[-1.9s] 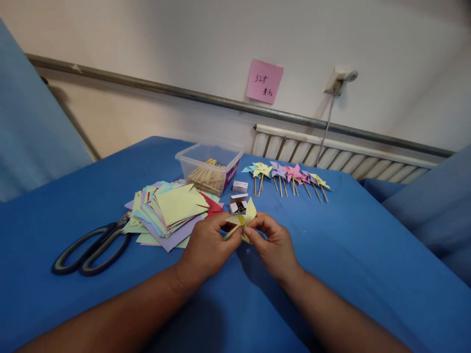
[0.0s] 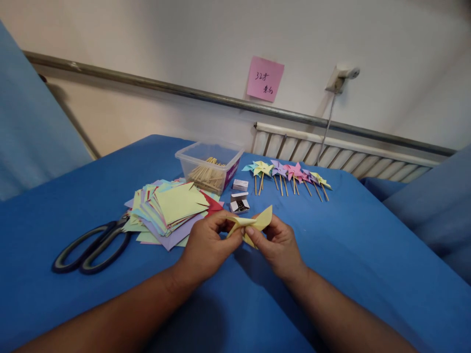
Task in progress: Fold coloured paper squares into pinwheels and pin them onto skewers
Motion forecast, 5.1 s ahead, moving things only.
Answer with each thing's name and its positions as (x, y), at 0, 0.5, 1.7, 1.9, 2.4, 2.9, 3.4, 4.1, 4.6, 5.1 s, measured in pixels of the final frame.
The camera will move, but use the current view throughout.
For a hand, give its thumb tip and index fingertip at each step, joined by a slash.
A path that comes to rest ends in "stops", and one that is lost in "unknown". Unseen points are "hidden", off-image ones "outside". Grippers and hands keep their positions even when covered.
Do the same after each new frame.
yellow paper pinwheel: (248, 224) (249, 225) (243, 220) (244, 221) (244, 222) (246, 210) (230, 215) (242, 236) (245, 243) (240, 235)
left hand: (244, 230)/(244, 226) (242, 230)/(244, 227) (245, 224)/(236, 226) (245, 223)/(236, 224) (245, 223)/(236, 225) (244, 221)/(240, 225) (235, 213)/(239, 213) (243, 238)/(247, 235) (242, 249)/(249, 242) (241, 237)/(245, 234)
right hand: (248, 230)/(245, 223) (248, 229)/(246, 224) (243, 223)/(243, 215) (250, 218)/(244, 220) (241, 225)/(243, 218) (258, 220)/(254, 222) (249, 234)/(236, 222) (219, 159)/(213, 157) unknown

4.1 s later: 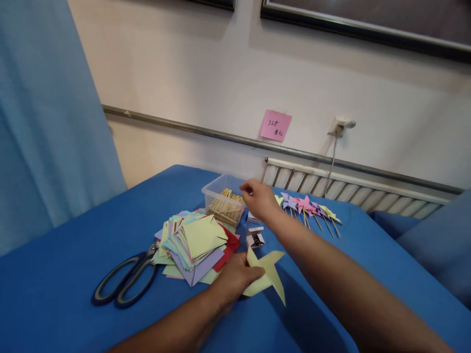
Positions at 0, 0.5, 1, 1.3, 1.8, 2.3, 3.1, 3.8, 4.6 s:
yellow paper pinwheel: (265, 271) (268, 279) (263, 270) (255, 255) (257, 251) stops
wooden skewer: hidden hidden hidden (275, 241) (273, 287) stops
left hand: (266, 273)/(269, 270) (265, 286)/(271, 277) (264, 273)/(267, 269) (261, 258)/(260, 258) (260, 251)/(257, 254) (260, 253)/(256, 255) (260, 252)/(255, 255) (259, 253)/(255, 253) (260, 251)/(253, 252)

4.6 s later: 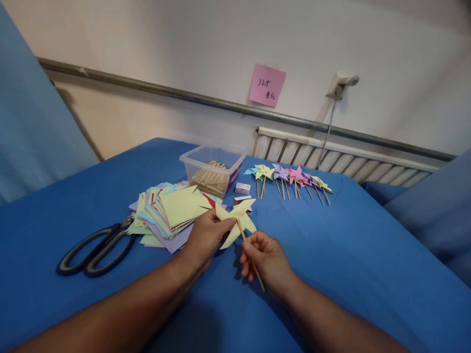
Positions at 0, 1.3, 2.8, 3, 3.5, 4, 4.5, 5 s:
yellow paper pinwheel: (236, 219) (239, 223) (247, 232) stops
wooden skewer: (251, 255) (250, 245) (261, 274) (261, 275) (262, 278) (258, 282) (251, 283) (242, 281)
left hand: (239, 220)/(233, 221) (244, 221)/(235, 224) (254, 235)/(246, 231) (252, 236)/(244, 232) (251, 232)/(243, 230) (251, 234)/(243, 234) (252, 231)/(245, 235) (254, 233)/(251, 229)
right hand: (240, 239)/(245, 248) (251, 246)/(241, 228) (252, 236)/(253, 231) (251, 236)/(250, 229) (251, 238)/(249, 229) stops

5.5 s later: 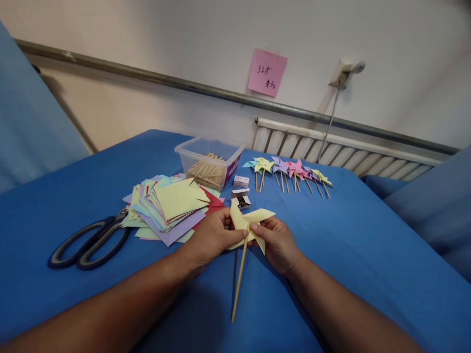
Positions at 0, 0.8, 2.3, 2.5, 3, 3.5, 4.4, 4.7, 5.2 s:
yellow paper pinwheel: (247, 226) (241, 213) (236, 208) (236, 207) (244, 218) (245, 222) stops
wooden skewer: (240, 275) (239, 256) (247, 243) (247, 242) (256, 259) (256, 264) (257, 263) (258, 262) (258, 266)
left hand: (253, 233)/(250, 220) (247, 221)/(241, 212) (240, 211)/(237, 213) (240, 211)/(238, 211) (248, 216)/(246, 226) (251, 221)/(245, 231) (250, 223)/(245, 233) (249, 221)/(242, 228) (251, 222)/(243, 225)
right hand: (250, 226)/(246, 217) (244, 232)/(243, 225) (238, 235)/(244, 239) (238, 234)/(244, 239) (249, 224)/(250, 225) (249, 224)/(252, 228) stops

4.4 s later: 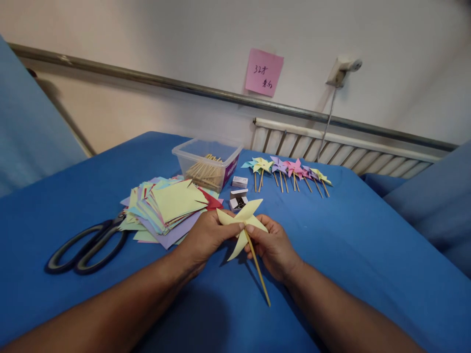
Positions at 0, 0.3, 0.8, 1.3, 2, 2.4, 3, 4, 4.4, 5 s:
yellow paper pinwheel: (243, 223) (243, 222) (243, 224) (243, 223) (243, 224) (243, 224) (241, 226) (239, 224) (233, 208) (245, 202)
wooden skewer: (256, 265) (257, 264) (257, 268) (259, 266) (257, 265) (258, 265) (258, 267) (258, 262) (251, 242) (257, 242)
left hand: (249, 224)/(244, 234) (248, 222)/(241, 229) (250, 223)/(241, 226) (251, 227)/(243, 227) (252, 228)/(244, 228) (250, 225)/(242, 227) (248, 224)/(240, 228) (245, 221)/(236, 225) (235, 206)/(232, 213) (226, 197)/(234, 200)

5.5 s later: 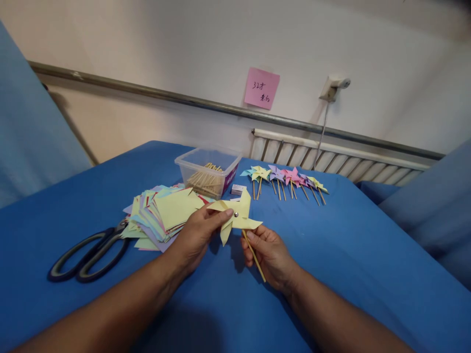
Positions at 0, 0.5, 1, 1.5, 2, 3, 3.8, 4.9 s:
yellow paper pinwheel: (236, 214) (237, 222) (238, 227) (238, 227) (242, 231) (245, 235) (236, 223) (233, 216)
wooden skewer: (253, 253) (245, 268) (245, 272) (247, 271) (245, 278) (245, 290) (246, 270) (238, 258)
left hand: (237, 213)/(238, 213) (240, 221)/(238, 221) (243, 225)/(248, 223) (244, 227)/(248, 224) (249, 233)/(252, 224) (248, 234)/(256, 229) (243, 221)/(246, 224) (238, 217)/(233, 216)
right hand: (246, 232)/(246, 238) (235, 246)/(244, 239) (238, 243)/(244, 240) (241, 239)/(246, 239) (259, 224)/(251, 233) (258, 224)/(248, 233) (252, 225)/(243, 237) (233, 246)/(236, 250)

